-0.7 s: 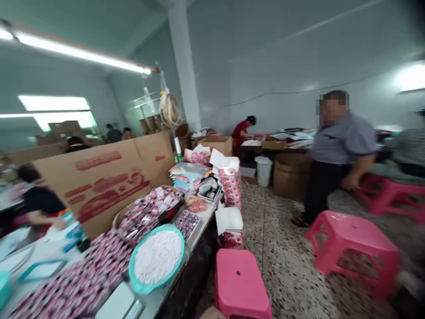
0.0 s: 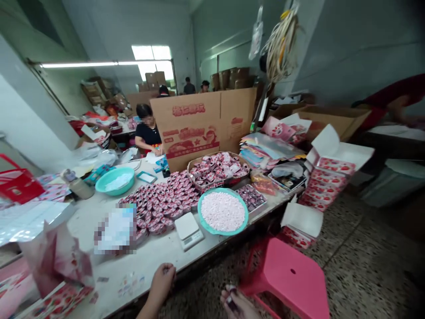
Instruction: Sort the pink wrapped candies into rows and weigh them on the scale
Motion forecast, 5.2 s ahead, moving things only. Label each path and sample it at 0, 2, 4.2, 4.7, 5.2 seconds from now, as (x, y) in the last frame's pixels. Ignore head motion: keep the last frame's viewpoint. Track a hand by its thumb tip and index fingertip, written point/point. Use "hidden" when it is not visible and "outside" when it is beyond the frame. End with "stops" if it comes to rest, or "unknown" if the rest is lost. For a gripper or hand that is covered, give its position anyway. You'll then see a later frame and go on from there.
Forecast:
handful of small pink wrapped candies: (230, 297) (181, 231) hidden hidden (191, 239)
left hand: (177, 266)/(174, 270) (134, 248)/(132, 254) unknown
right hand: (232, 289)/(230, 286) (176, 224)/(179, 226) unknown

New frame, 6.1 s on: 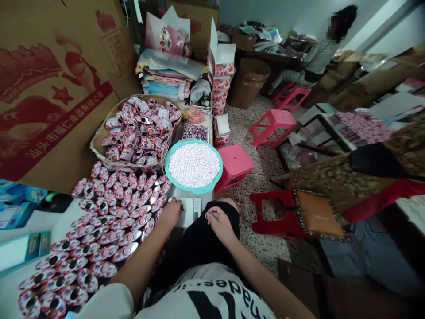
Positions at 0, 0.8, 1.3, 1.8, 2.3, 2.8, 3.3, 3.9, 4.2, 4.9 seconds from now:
left hand: (179, 207)/(181, 207) (175, 211)/(184, 203) (135, 208)/(135, 203) (85, 211)/(84, 210) (87, 204)/(88, 202) (88, 205)/(89, 204) (91, 215)/(89, 218) (88, 213)/(88, 214) (87, 205)/(83, 212) (93, 204)/(88, 207)
right hand: (207, 212)/(209, 215) (210, 211)/(212, 213) (207, 210)/(209, 212) (208, 210)/(211, 211) (205, 208)/(208, 209) (208, 207)/(210, 204) (208, 207)/(210, 206) stops

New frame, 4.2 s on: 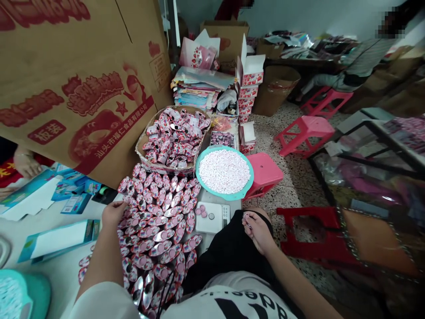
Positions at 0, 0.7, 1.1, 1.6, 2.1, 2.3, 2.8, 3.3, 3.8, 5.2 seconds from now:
handful of small pink wrapped candies: (246, 220) (246, 218) (246, 219) (244, 219) (243, 224) (244, 220) (244, 223) (249, 222) (247, 222) (255, 219)

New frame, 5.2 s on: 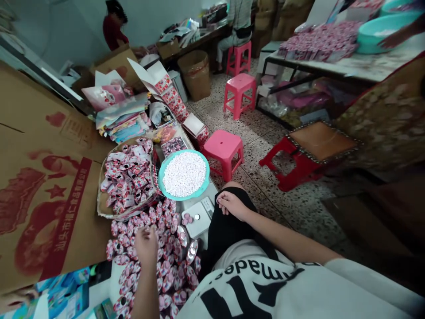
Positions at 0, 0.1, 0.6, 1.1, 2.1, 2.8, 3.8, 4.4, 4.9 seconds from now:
small round silver disc: (197, 217) (197, 217) (174, 216) hidden hidden hidden hidden hidden hidden
left hand: (153, 229)/(148, 226) (180, 222)/(177, 216) (175, 222)/(177, 218) (133, 261)/(132, 269) (154, 240)/(146, 239) (165, 230)/(168, 230) (125, 249)/(125, 244) (120, 246)/(120, 250) (123, 248)/(119, 255)

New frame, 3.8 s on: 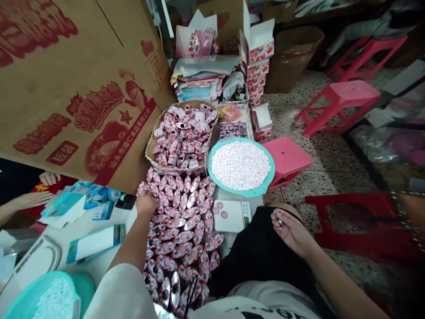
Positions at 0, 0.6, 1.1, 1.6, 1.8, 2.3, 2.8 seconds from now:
handful of small pink wrapped candies: (278, 220) (274, 214) (271, 213) (270, 208) (270, 208) (276, 214) (288, 231)
left hand: (151, 196)/(151, 191) (148, 190)/(146, 194) (149, 194)/(145, 197) (150, 190)/(144, 196) (150, 192)/(145, 196) (206, 206)/(210, 204) (226, 218)/(228, 217)
right hand: (274, 212)/(276, 212) (270, 207)/(272, 208) (269, 205)/(272, 207) (267, 204)/(272, 206) (268, 204)/(272, 205) (276, 211)/(277, 210) (290, 229)/(282, 225)

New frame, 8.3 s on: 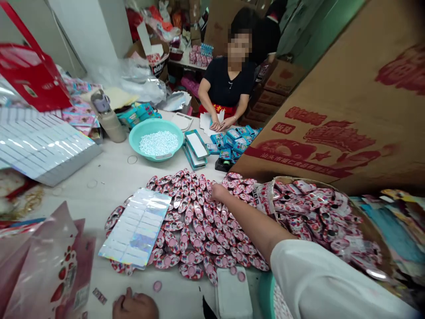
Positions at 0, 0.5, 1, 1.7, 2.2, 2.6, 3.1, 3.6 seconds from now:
small round pink disc: (241, 276) (241, 276) (241, 276) (241, 276) (241, 276) (237, 279) (232, 282) (226, 285)
right hand: (208, 202)/(211, 197) (199, 255)/(202, 255) (197, 279)/(198, 277) (198, 197)/(199, 195) (199, 196)/(200, 190) (238, 259)/(242, 250) (231, 274)/(235, 265) (231, 296)/(225, 281)

